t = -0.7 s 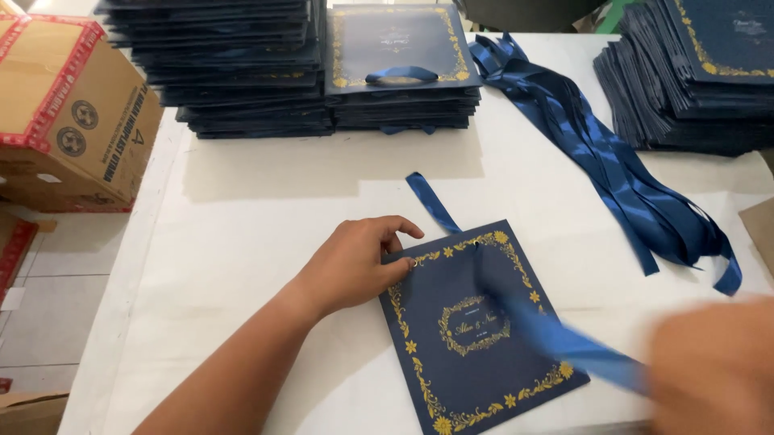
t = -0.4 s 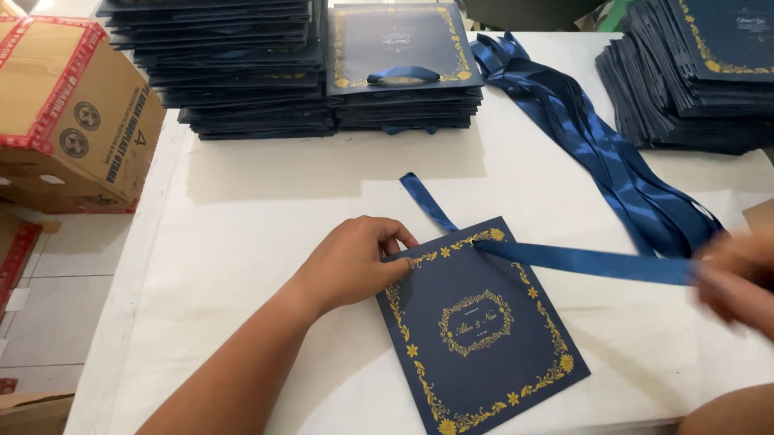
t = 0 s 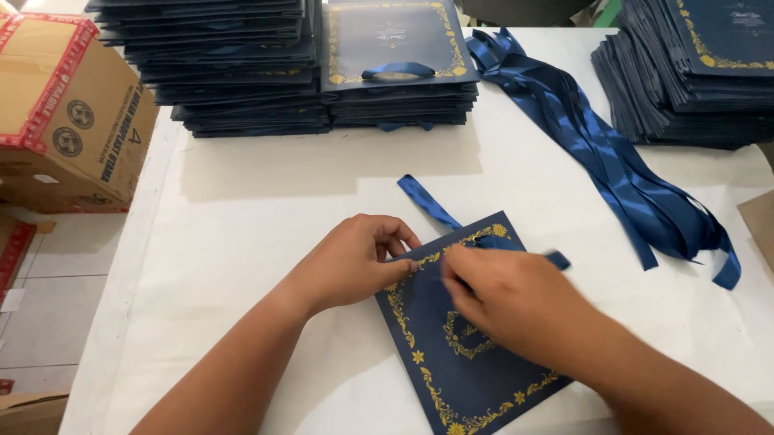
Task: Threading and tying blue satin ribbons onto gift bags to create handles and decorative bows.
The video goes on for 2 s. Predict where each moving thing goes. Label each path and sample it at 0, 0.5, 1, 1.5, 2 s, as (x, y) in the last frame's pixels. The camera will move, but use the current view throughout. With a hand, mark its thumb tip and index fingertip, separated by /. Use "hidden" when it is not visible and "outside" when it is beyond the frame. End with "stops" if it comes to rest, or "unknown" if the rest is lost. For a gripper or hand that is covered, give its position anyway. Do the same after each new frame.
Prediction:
navy gift bag with gold floral border: (476, 326) (477, 330) (481, 330) (482, 337) (483, 344)
blue satin ribbon: (505, 245) (525, 248) (529, 247) (530, 246) (523, 256)
left hand: (408, 270)/(417, 255) (404, 265)/(426, 261) (405, 261)/(430, 254) (406, 275)/(440, 248) (408, 294)/(451, 246)
right hand: (459, 278)/(464, 283) (433, 273)/(444, 281) (436, 276)/(443, 279) (432, 291)/(446, 292) (428, 311)/(439, 309)

